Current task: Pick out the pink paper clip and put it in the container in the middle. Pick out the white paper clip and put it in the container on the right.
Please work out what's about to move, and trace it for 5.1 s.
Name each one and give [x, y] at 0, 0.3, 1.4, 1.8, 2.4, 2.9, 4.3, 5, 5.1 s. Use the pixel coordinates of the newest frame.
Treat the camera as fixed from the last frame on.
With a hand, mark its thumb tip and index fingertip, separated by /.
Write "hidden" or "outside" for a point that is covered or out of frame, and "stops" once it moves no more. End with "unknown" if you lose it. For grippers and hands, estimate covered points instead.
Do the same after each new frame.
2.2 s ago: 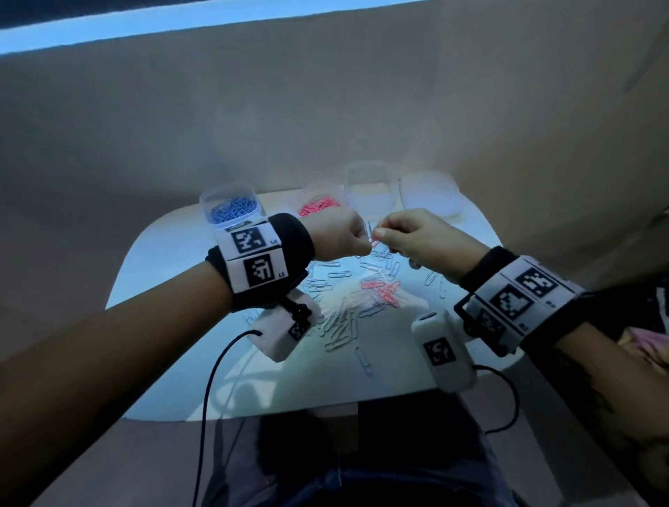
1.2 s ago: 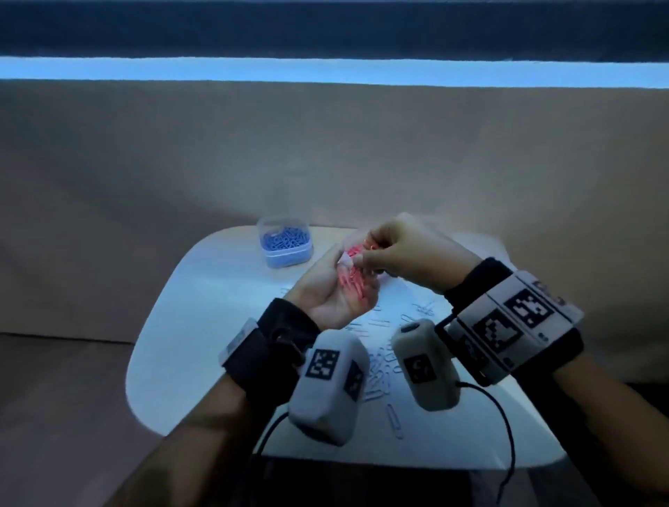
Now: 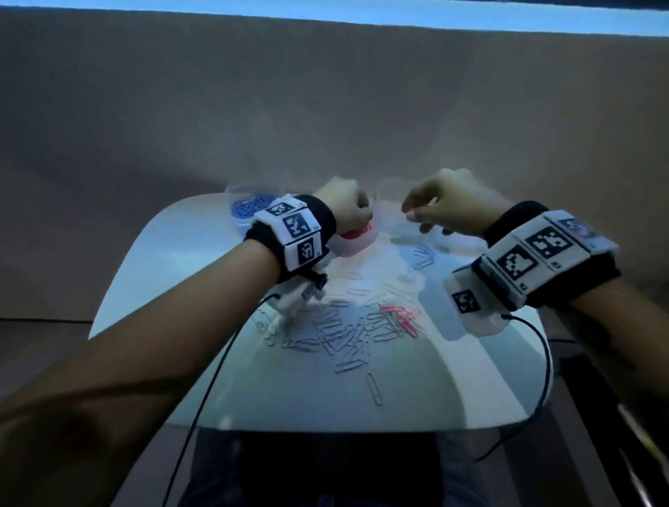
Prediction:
clear tub of pink paper clips: [355, 233] [355, 233] [355, 233] [355, 233] [355, 233] [355, 233] [355, 233] [316, 212] [309, 207]
small bunch of pink paper clips: [400, 318] [400, 318] [400, 318] [374, 300] [366, 300] [360, 289] hidden hidden hidden
left hand: [366, 209]/[357, 224] [398, 278]/[393, 274] [382, 307]/[396, 301] [379, 288]/[384, 288] [350, 264]/[381, 265] [344, 262]/[379, 259] [333, 331]/[296, 279] [330, 274]/[317, 243] [331, 269]/[320, 234]
right hand: [408, 212]/[403, 213] [415, 321]/[413, 313] [435, 308]/[441, 305] [435, 313]/[435, 311] [419, 309]/[426, 310] [366, 235]/[378, 244] [362, 342]/[385, 297] [335, 211]/[332, 213] [323, 211]/[318, 206]

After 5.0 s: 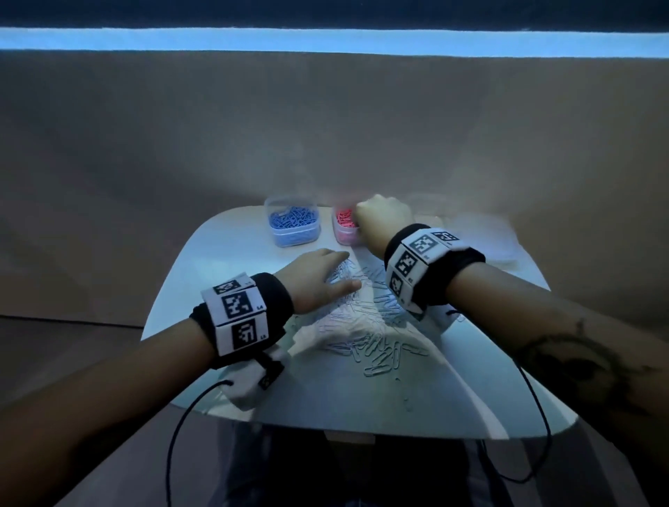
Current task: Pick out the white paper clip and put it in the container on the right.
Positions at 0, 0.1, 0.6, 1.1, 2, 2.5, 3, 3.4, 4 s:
left hand: [360, 281]/[347, 252] [360, 277]/[350, 244] [387, 291]/[369, 254] [358, 319]/[336, 277] [357, 367]/[348, 289] [368, 416]/[354, 391] [402, 357]/[381, 343] [329, 372]/[317, 291] [343, 356]/[333, 285]
right hand: [365, 222]/[361, 224] [353, 223]/[348, 218] [382, 283]/[383, 253] [365, 302]/[367, 265] [395, 313]/[403, 274] [460, 364]/[491, 383] [459, 316]/[473, 322] [389, 341]/[410, 294] [369, 379]/[364, 271]

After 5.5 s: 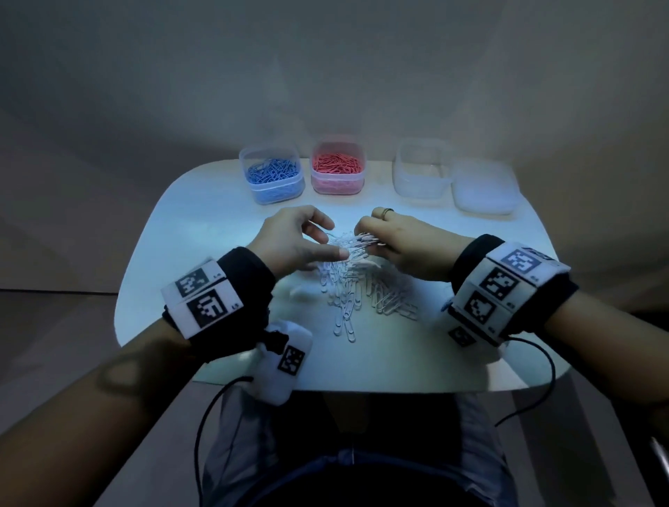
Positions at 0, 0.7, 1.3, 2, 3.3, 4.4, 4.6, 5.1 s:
clear square plastic tub: [422, 168] [428, 177] [408, 158] [352, 213] [262, 219] [285, 226] [292, 228] [297, 231]
bunch of white paper clips: [355, 245] [424, 237] [426, 226] [397, 194] hidden hidden hidden hidden
bunch of white paper clips: hidden hidden hidden hidden hidden [372, 265] [361, 275] [358, 269]
left hand: [351, 253]/[337, 230] [440, 208]/[410, 149] [400, 189]/[380, 127] [349, 254]/[334, 183] [271, 249]/[237, 192] [304, 266]/[266, 198] [302, 261]/[270, 198] [307, 265]/[274, 203]
right hand: [364, 246]/[354, 234] [411, 245]/[414, 248] [412, 234]/[414, 236] [376, 207]/[379, 209] [319, 301]/[301, 249] [375, 293]/[370, 279] [402, 293]/[386, 280] [363, 268]/[373, 257]

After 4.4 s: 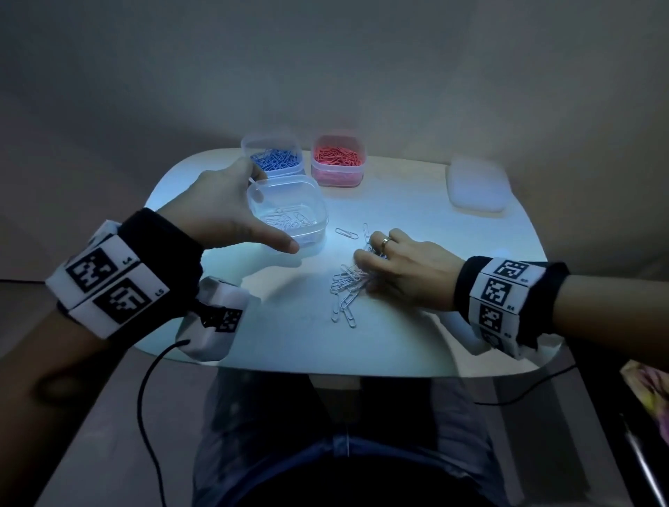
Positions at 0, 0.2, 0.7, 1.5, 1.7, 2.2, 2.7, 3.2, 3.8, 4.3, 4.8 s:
clear square plastic tub: [289, 211] [296, 214] [300, 217] [329, 231] [356, 230] [353, 217] [278, 211] [284, 218] [285, 223] stops
bunch of white paper clips: [371, 254] [359, 265] [357, 259] [395, 200] [371, 174] [345, 214] hidden hidden hidden hidden hidden
left hand: [308, 249]/[270, 184] [305, 245]/[274, 184] [310, 250]/[278, 189] [341, 264]/[307, 198] [371, 258]/[330, 199] [362, 248]/[334, 184] [286, 245]/[260, 176] [279, 249]/[265, 179] [366, 333]/[344, 290] [373, 290]/[369, 258] [385, 296]/[381, 245]
right hand: [373, 281]/[368, 268] [398, 284]/[384, 270] [362, 257]/[371, 247] [385, 164]/[389, 182] [365, 128]/[364, 149] [328, 209]/[326, 200] [369, 234]/[365, 222] [326, 288]/[311, 254] [401, 250]/[412, 253] [381, 260]/[405, 228] [390, 292]/[386, 234]

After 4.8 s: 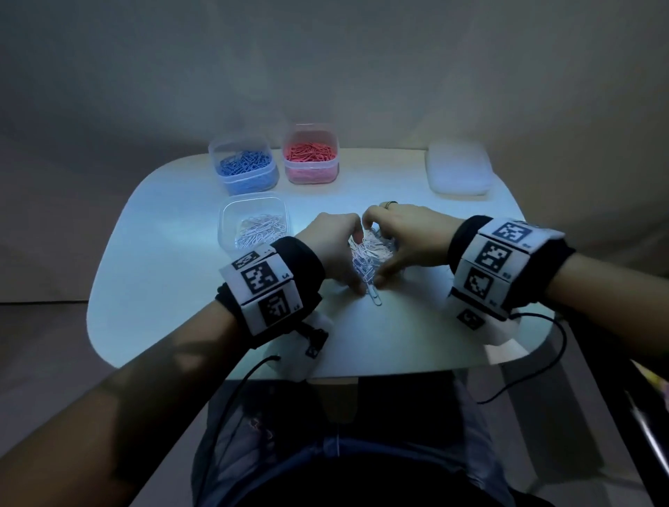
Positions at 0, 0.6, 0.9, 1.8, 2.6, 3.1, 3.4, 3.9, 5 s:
bunch of white paper clips: [369, 255] [369, 253] [368, 250] [338, 189] hidden hidden hidden hidden hidden
handful of white paper clips: hidden hidden hidden [359, 256] [359, 256] [359, 256] [359, 256] [359, 256] [382, 258]
left hand: [366, 293]/[360, 240] [359, 270]/[362, 249] [358, 256]/[359, 245] [240, 198]/[243, 189] [238, 207]/[228, 195] [264, 260]/[252, 186] [273, 260]/[259, 188] [343, 260]/[345, 217] [373, 274]/[366, 225]
right hand: [371, 288]/[365, 228] [377, 253]/[375, 239] [386, 245]/[382, 240] [324, 180]/[326, 186] [242, 191]/[234, 191] [303, 256]/[310, 243] [315, 252]/[323, 250] [392, 241]/[391, 228] [377, 277]/[365, 243]

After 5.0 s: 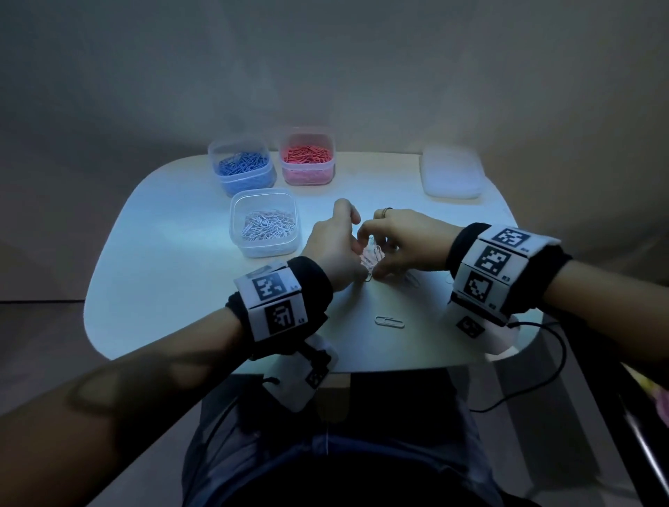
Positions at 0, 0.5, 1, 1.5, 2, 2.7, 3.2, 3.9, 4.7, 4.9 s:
handful of white paper clips: [371, 256] [368, 262] [362, 225] [294, 252] [286, 260] [294, 262] [308, 260] [280, 274] [288, 275] [289, 274]
left hand: [365, 273]/[359, 225] [351, 264]/[355, 238] [306, 205]/[348, 211] [287, 228]/[317, 204] [283, 232]/[313, 209] [293, 237]/[322, 217] [312, 240]/[334, 215] [288, 249]/[307, 227] [295, 247]/[317, 230] [296, 245]/[317, 224]
right hand: [369, 276]/[358, 243] [367, 264]/[363, 252] [355, 231]/[361, 227] [366, 251]/[365, 224] [361, 259]/[357, 248] [362, 237]/[363, 244] [306, 234]/[307, 214] [372, 299]/[400, 292] [383, 286]/[406, 243] [388, 283]/[405, 256]

